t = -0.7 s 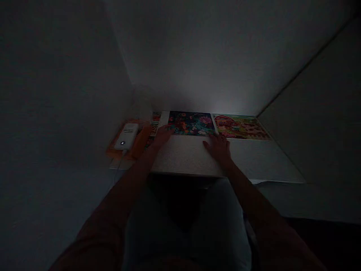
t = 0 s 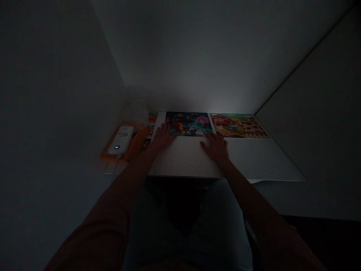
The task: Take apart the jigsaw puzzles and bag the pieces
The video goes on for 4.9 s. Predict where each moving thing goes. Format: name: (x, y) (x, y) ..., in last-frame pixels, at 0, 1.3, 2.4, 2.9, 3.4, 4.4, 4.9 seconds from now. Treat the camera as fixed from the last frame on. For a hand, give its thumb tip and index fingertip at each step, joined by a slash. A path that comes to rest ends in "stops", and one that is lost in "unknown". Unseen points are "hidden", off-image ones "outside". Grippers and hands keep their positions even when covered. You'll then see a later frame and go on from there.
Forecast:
dark floral jigsaw puzzle: (188, 124) (188, 124) (188, 124) (188, 124) (190, 133) (189, 130) (189, 130)
clear plastic bag: (136, 105) (136, 105) (136, 105) (136, 105) (136, 105) (139, 99) (155, 140)
left hand: (177, 132)/(169, 124) (173, 140)/(169, 131) (171, 139)/(167, 131) (175, 142)/(169, 132) (173, 158)/(168, 146) (142, 111)/(145, 102) (155, 153)/(147, 143)
right hand: (202, 141)/(207, 134) (202, 141)/(209, 133) (201, 142)/(207, 133) (201, 141)/(206, 133) (208, 153)/(208, 144) (209, 154)/(213, 145) (207, 156)/(209, 148)

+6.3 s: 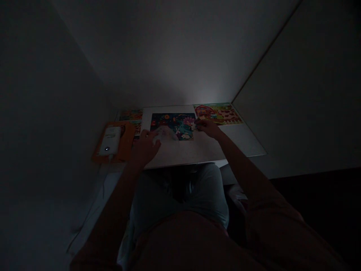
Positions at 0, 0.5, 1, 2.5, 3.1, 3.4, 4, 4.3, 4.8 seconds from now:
clear plastic bag: (165, 140) (175, 134) (176, 135) (157, 141) (158, 139) (160, 139) (159, 142) stops
floral puzzle chunk: (199, 126) (188, 132) (176, 119) hidden hidden hidden hidden hidden hidden
floral puzzle chunk: hidden hidden hidden (188, 133) (183, 126) (174, 125) hidden hidden hidden
left hand: (158, 141)/(158, 133) (166, 133)/(169, 130) (167, 130)/(167, 126) (151, 142)/(144, 137) (154, 137)/(147, 129) (157, 138)/(149, 130) (153, 140)/(146, 132) stops
right hand: (196, 127)/(195, 125) (193, 135)/(189, 135) (175, 123)/(169, 115) (182, 133)/(184, 133) (188, 124)/(185, 124) (176, 125)/(174, 121) (183, 137)/(186, 129) (180, 130)/(185, 127) (183, 135)/(185, 126)

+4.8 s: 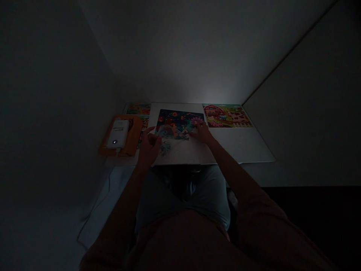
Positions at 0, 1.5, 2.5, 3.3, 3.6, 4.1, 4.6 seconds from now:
dark floral jigsaw puzzle: (180, 124) (180, 124) (180, 124) (176, 124) (175, 122) stops
left hand: (161, 137)/(155, 128) (158, 138)/(152, 130) (155, 139)/(148, 130) (155, 140)/(147, 132) (155, 139)/(148, 132) (155, 139)/(148, 132) (157, 138)/(151, 131)
right hand: (189, 134)/(192, 125) (186, 142)/(188, 136) (189, 123)/(190, 124) (185, 122)/(186, 125) (180, 124)/(178, 129) (171, 130)/(174, 132) (180, 131)/(177, 131)

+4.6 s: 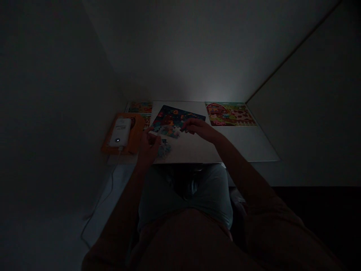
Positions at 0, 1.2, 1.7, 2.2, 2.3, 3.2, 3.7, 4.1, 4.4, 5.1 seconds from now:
clear plastic bag: (165, 142) (163, 142) (162, 142) (164, 142) (164, 143) (167, 137) (166, 139) (165, 139) (163, 138) (154, 142)
dark and pink puzzle chunk: hidden (198, 122) (198, 119) (188, 122) (183, 124) hidden hidden hidden hidden hidden
teal puzzle piece: hidden hidden hidden hidden hidden hidden (190, 129) (194, 121) (170, 119) hidden
left hand: (160, 136)/(154, 129) (156, 138)/(149, 132) (157, 138)/(150, 133) (158, 136)/(152, 129) (159, 135)/(153, 128) (152, 130)/(145, 123) (150, 135)/(142, 129) (149, 134)/(141, 128) (152, 134)/(144, 125) (141, 133)/(131, 128)
right hand: (183, 129)/(180, 129) (198, 121)/(202, 119) (192, 121)/(195, 120) unknown

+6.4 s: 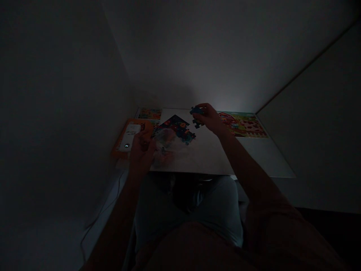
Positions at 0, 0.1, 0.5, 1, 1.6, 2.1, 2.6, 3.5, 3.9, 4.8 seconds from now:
dark floral jigsaw puzzle: (175, 129) (175, 129) (175, 129) (176, 129) (190, 133) stops
clear plastic bag: (165, 148) (168, 146) (172, 145) (159, 150) (155, 152) (154, 154) (153, 153) (157, 155) (159, 157) (154, 156)
blue puzzle chunk: (197, 116) (192, 111) hidden hidden hidden hidden hidden hidden hidden hidden
small puzzle piece: hidden hidden hidden hidden hidden hidden hidden (199, 148) (205, 139) hidden
left hand: (156, 139)/(149, 132) (160, 138)/(152, 130) (163, 140)/(156, 132) (147, 143)/(137, 136) (143, 144)/(133, 135) (135, 150)/(127, 140) (136, 150)/(130, 142) (150, 146)/(141, 138) (152, 146)/(143, 138) (141, 145)/(132, 137)
right hand: (191, 114)/(195, 108) (186, 117)/(189, 107) (186, 130)/(186, 131) (184, 149)/(183, 140) (199, 144)/(201, 136) (185, 145)/(186, 138) (158, 140)/(160, 134) (199, 151)/(201, 144) (202, 136)/(205, 137) (189, 149)/(187, 143)

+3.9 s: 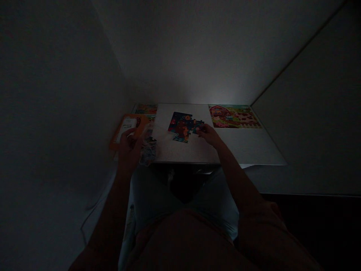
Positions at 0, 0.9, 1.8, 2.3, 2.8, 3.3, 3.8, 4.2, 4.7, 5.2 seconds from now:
dark floral jigsaw puzzle: (183, 126) (183, 126) (183, 126) (183, 126) (183, 126) (182, 120) (178, 120) (178, 119) (170, 119) (170, 119)
clear plastic bag: (151, 147) (147, 146) (147, 148) (151, 144) (155, 141) stops
orange puzzle chunk: hidden (182, 131) (188, 119) (175, 109) hidden hidden hidden hidden hidden hidden
dark puzzle chunk: hidden hidden hidden hidden hidden hidden hidden (188, 120) (184, 118) (183, 111)
left hand: (144, 137)/(136, 130) (134, 136)/(126, 129) (138, 135)/(129, 128) (146, 130)/(138, 123) (145, 130)/(137, 124) (140, 134)/(133, 128) (143, 132)/(136, 127) (145, 131)/(139, 126) (147, 133)/(140, 127) (147, 134)/(140, 127)
right hand: (195, 129)/(199, 129) (183, 142)/(182, 136) (191, 116)/(190, 115) (174, 105)/(173, 103) (185, 111)/(185, 109) (192, 128)/(197, 115) (191, 124)/(192, 119) (188, 124)/(192, 123) (182, 121)/(184, 119) (181, 113)/(183, 110)

